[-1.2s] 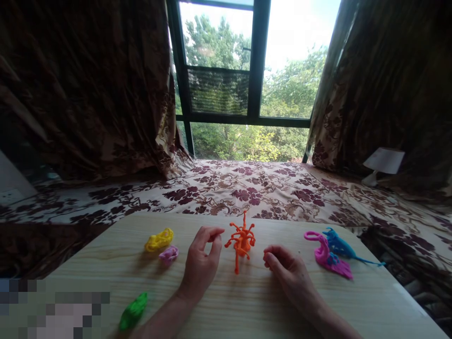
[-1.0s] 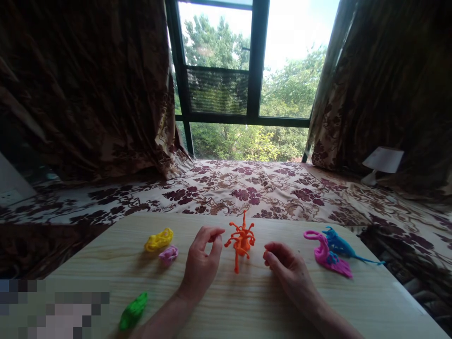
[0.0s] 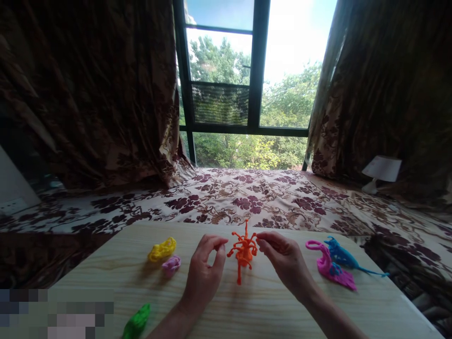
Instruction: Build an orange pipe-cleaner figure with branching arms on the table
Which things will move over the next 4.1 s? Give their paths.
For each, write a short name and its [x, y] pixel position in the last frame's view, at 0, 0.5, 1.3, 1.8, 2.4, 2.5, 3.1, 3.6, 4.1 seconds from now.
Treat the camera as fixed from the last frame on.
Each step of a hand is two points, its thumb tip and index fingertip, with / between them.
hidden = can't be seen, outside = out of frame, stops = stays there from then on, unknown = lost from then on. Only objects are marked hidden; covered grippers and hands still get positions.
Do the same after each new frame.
small orange pipe-cleaner piece: [257, 242] [259, 257] [262, 283] [262, 286] [264, 284] [265, 284] [264, 287] [275, 300] [274, 301]
left hand: [224, 249]/[230, 245] [260, 279]/[263, 297] [261, 281]/[262, 294] [261, 281]/[264, 295] [260, 280]/[262, 295] [261, 281]/[264, 294] [263, 284]/[266, 295] [272, 292]/[274, 311] [272, 294]/[275, 314]
right hand: [260, 241]/[255, 239] [263, 290]/[259, 294] [266, 289]/[262, 291] [267, 289]/[263, 294] [270, 284]/[266, 291] [270, 284]/[267, 292] [270, 286]/[266, 293] [281, 308]/[273, 298] [283, 303]/[278, 309]

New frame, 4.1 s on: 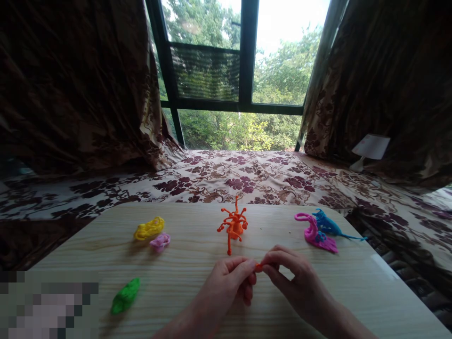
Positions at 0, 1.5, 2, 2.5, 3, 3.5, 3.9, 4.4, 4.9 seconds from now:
small orange pipe-cleaner piece: [259, 267] [263, 266] [262, 268] [262, 266] [259, 268] [260, 266] [261, 262] [264, 261] [264, 259]
left hand: [257, 262]/[261, 279] [257, 261]/[263, 278] [260, 264]/[262, 282] [259, 266]/[259, 280] [254, 261]/[262, 278] [258, 264]/[261, 278] [252, 256]/[266, 266] [246, 246]/[277, 259] [249, 253]/[270, 258]
right hand: [268, 269]/[264, 274] [274, 263]/[265, 265] [268, 271]/[262, 274] [269, 271]/[264, 269] [269, 270]/[262, 271] [269, 270]/[263, 263] [270, 271]/[261, 267] [272, 269]/[262, 261] [272, 265]/[262, 258]

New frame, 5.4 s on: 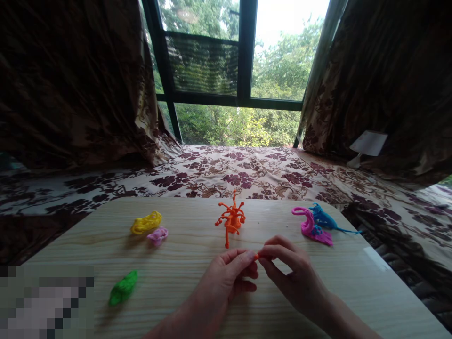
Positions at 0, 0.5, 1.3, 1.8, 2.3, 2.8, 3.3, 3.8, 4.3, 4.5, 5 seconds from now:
small orange pipe-cleaner piece: [257, 256] [257, 254] [256, 257] [260, 256] [256, 253] [260, 254] [261, 256] [261, 257] [238, 215] stops
left hand: [253, 255]/[258, 262] [250, 252]/[255, 261] [253, 253]/[258, 263] [255, 253]/[263, 259] [251, 248]/[259, 254] [255, 253]/[261, 257] [257, 254]/[262, 263] [254, 252]/[261, 259] [214, 197]/[221, 195] [217, 197]/[227, 195] [226, 209]/[233, 212]
right hand: [266, 262]/[259, 260] [266, 261]/[261, 257] [269, 258]/[266, 243] [262, 263]/[260, 261] [260, 259]/[258, 257] [264, 262]/[261, 261] [264, 264]/[259, 257] [264, 264]/[259, 256] [245, 216]/[241, 218] [240, 216]/[237, 217] [239, 219]/[236, 219]

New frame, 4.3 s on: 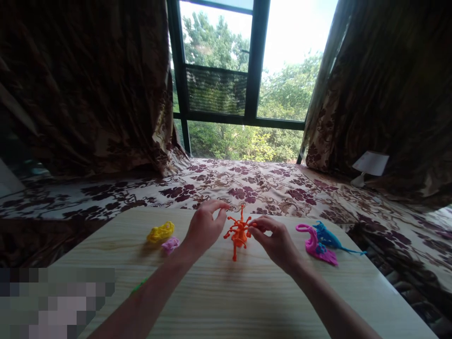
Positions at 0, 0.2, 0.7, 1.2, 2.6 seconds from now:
left hand: [227, 210]/[233, 209] [229, 210]/[237, 209] [236, 222]/[242, 226] [235, 223]/[244, 226] [233, 224]/[244, 225]

